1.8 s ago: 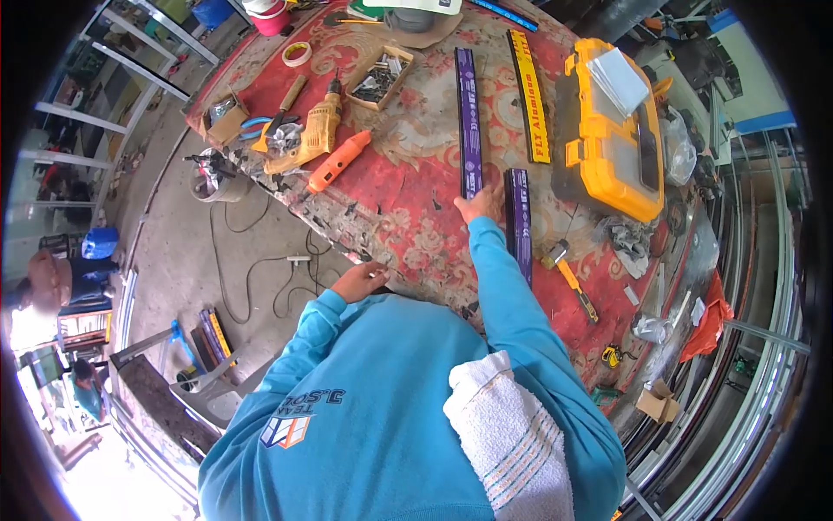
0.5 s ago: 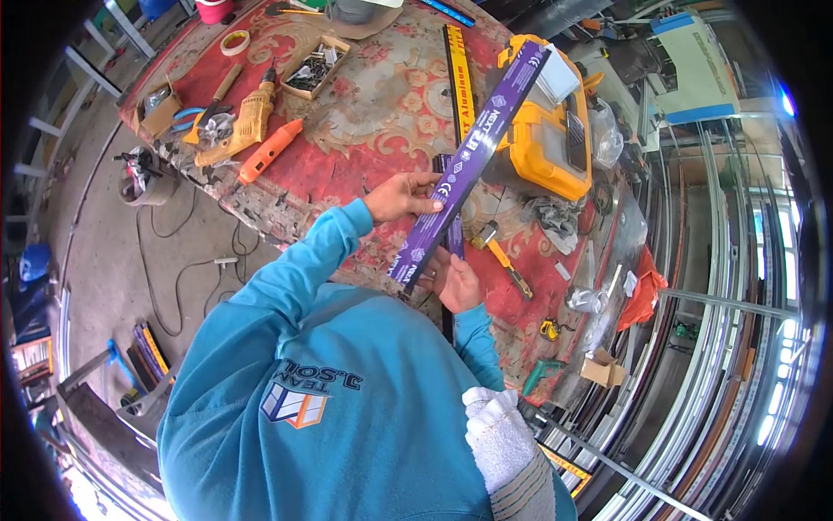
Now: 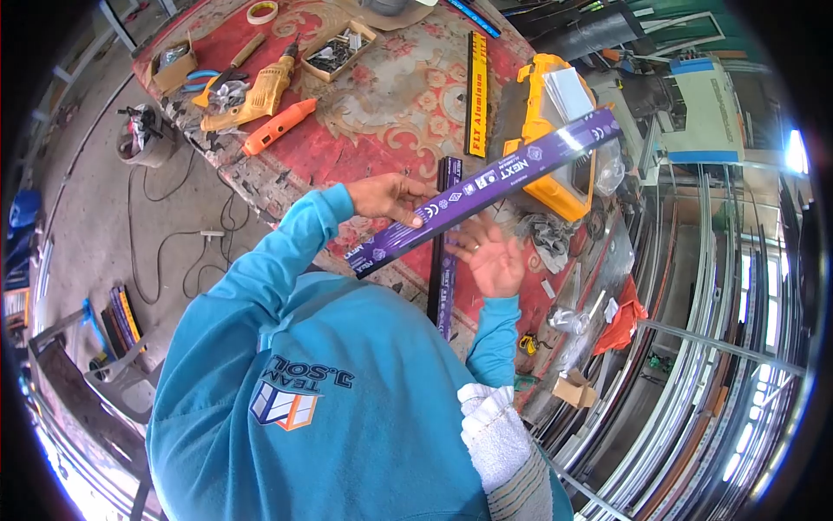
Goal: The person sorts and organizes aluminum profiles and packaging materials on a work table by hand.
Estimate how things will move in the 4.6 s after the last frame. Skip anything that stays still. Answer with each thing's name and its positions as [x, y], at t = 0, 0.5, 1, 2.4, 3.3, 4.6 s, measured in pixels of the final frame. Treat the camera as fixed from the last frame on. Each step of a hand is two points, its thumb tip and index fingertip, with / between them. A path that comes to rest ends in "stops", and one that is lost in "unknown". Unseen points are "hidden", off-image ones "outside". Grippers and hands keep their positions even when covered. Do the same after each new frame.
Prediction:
purple-wrapped aluminum profile: [489, 184] [464, 216] [462, 218] [449, 229] [441, 222] [436, 216]
left hand: [421, 228]/[445, 200] [411, 224]/[431, 214] [400, 164]/[416, 211] [367, 254]/[383, 234] [336, 248]/[359, 220] [321, 167]/[351, 212]
right hand: [519, 237]/[478, 208] [547, 209]/[535, 194] [543, 219]/[530, 202] [535, 206]/[522, 209] [534, 213]/[518, 215] [562, 221]/[519, 201]

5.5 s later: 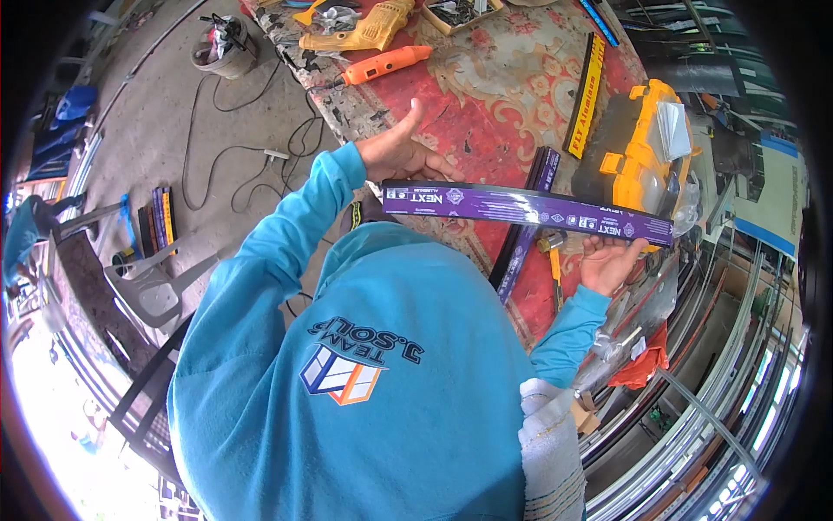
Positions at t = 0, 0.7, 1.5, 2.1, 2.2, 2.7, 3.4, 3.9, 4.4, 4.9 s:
purple-wrapped aluminum profile: [534, 208] [527, 190] [461, 124] [460, 134] [458, 128] [458, 120] stops
purple-wrapped aluminum profile: [526, 234] [526, 234] [535, 236] [493, 152] [486, 142] [471, 124] [468, 117] [471, 112] [471, 115] [478, 123]
purple-wrapped aluminum profile: hidden hidden hidden [530, 232] [530, 232] [530, 232] [565, 139] [598, 75] [592, 92] [592, 92]
left hand: [417, 101]/[458, 176] [487, 218]/[484, 193] [468, 157]/[453, 147] [466, 129]/[447, 135] [467, 129]/[449, 133] [476, 149]/[452, 112] [472, 144]/[450, 118] [471, 143]/[448, 114] [474, 145]/[450, 115] [467, 130]/[445, 116]
right hand: [648, 242]/[617, 221] [607, 216]/[574, 195] [512, 284]/[532, 280] [466, 189]/[502, 179] [457, 180]/[493, 172] [437, 172]/[474, 155] [536, 185]/[550, 195] [576, 104]/[598, 112] [517, 140]/[539, 130] [465, 228]/[492, 205]

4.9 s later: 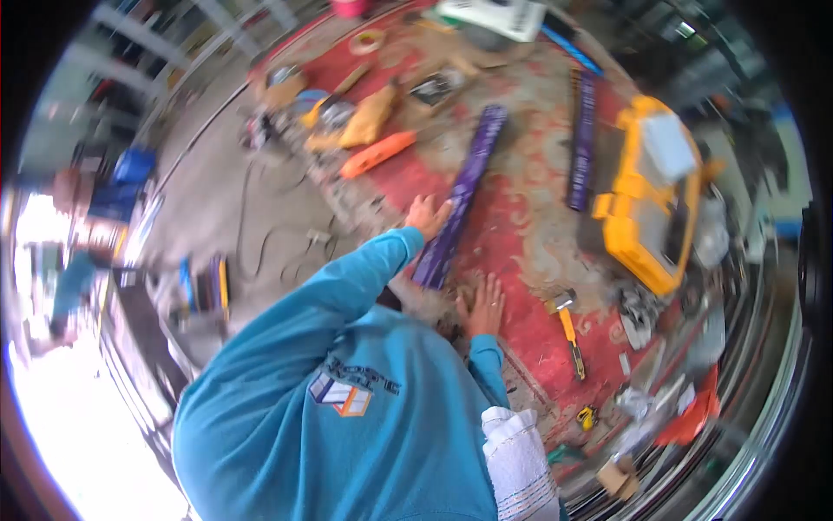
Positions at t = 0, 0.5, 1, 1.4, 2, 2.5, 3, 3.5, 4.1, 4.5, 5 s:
left hand: [450, 205]/[434, 195] [339, 370]/[334, 367] [290, 405]/[300, 408] [266, 404]/[283, 406] [168, 330]/[184, 338] [143, 298]/[157, 305] [146, 289]/[158, 297] [195, 277]/[201, 278] [209, 305]/[214, 308] [204, 294]/[214, 294] [199, 296]/[204, 296]
right hand: [462, 298]/[486, 273] [461, 303]/[485, 280] [439, 331]/[444, 330] [303, 308]/[314, 310] [216, 291]/[224, 288] [178, 264]/[183, 260] [155, 251]/[158, 240] [195, 263]/[198, 261] [208, 280]/[206, 273] stops

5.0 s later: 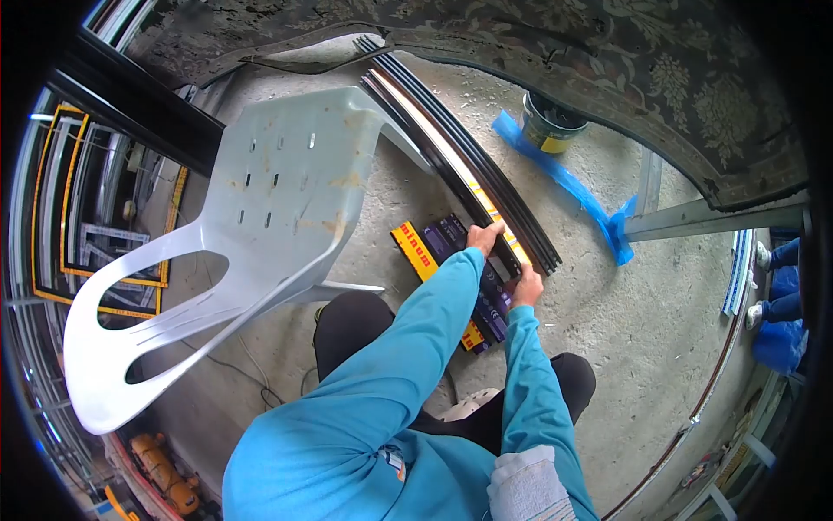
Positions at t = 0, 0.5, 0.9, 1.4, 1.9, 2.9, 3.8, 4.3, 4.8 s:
long black profile with orange labels: [449, 169] [453, 173] [468, 180] [525, 283] outside hidden hidden [49, 412] [66, 412]
long black profile with orange labels: [459, 163] [462, 167] [476, 173] [545, 270] outside hidden hidden hidden [62, 406]
left hand: [502, 226]/[498, 229] [482, 194]/[495, 194] [460, 147]/[477, 159] [582, 333]/[593, 335] unknown
right hand: [525, 261]/[521, 267] [531, 241]/[545, 239] [536, 270]/[565, 245] outside/[664, 502] unknown

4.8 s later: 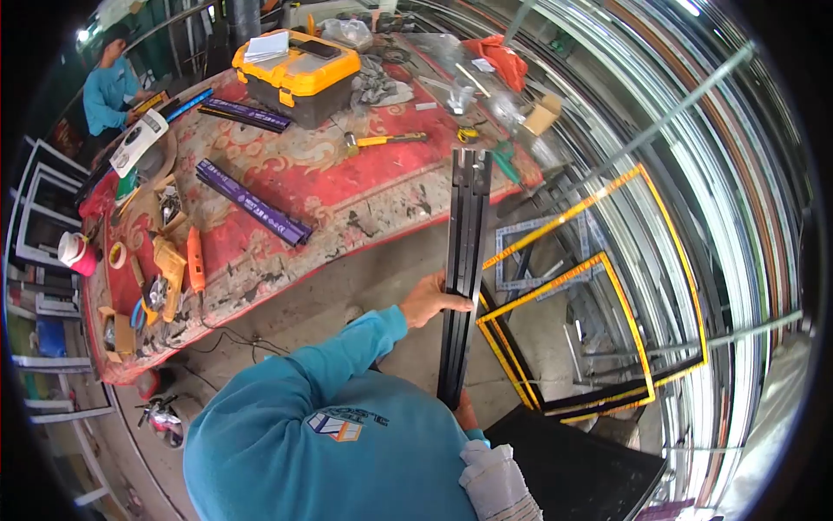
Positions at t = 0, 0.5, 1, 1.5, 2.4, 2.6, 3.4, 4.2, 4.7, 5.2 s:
long black profile with orange labels: [457, 276] [398, 195] [373, 195] [338, 193] [329, 259] [327, 262] [169, 204] [160, 205] [163, 196] [161, 213]
long black profile with orange labels: [471, 276] [409, 191] [393, 191] [441, 182] [402, 156] [397, 146] [230, 103] [228, 124] [223, 130] [222, 131]
left hand: [468, 308]/[473, 287] [414, 178]/[409, 178] [380, 164]/[369, 166] [320, 177]/[319, 177] [264, 273]/[288, 247] [244, 293]/[271, 252] [121, 227]/[143, 198] [101, 226]/[123, 207] [112, 216]/[134, 197] [111, 238]/[133, 213]
right hand: [434, 405]/[450, 389] [456, 329]/[461, 305] [485, 258]/[479, 253] [518, 210]/[482, 231] [478, 221]/[462, 205] [464, 206]/[446, 191] [280, 132]/[275, 143] [248, 143]/[252, 134] [241, 149]/[249, 136] [243, 155]/[248, 129]

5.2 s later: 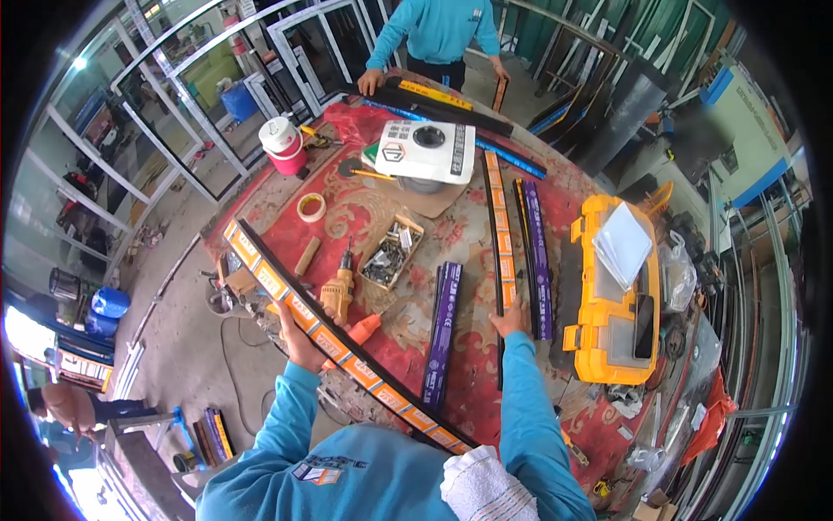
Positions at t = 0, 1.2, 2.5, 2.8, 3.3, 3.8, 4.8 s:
long black profile with orange labels: [341, 354] [360, 377] [373, 382] [370, 385] [362, 388] stops
long black profile with orange labels: [504, 260] [500, 280] [535, 367] [533, 387] [531, 392] [528, 399] [506, 419]
left hand: [272, 303]/[319, 302] [285, 311]/[327, 314] [312, 313]/[355, 324] [312, 311]/[354, 322] [295, 317]/[339, 324] [292, 318]/[334, 323] [285, 323]/[326, 325]
right hand: [489, 315]/[521, 292] [496, 376]/[515, 357] [567, 511]/[598, 482] outside/[594, 502] outside/[589, 505] outside/[591, 495] [517, 499]/[486, 493]

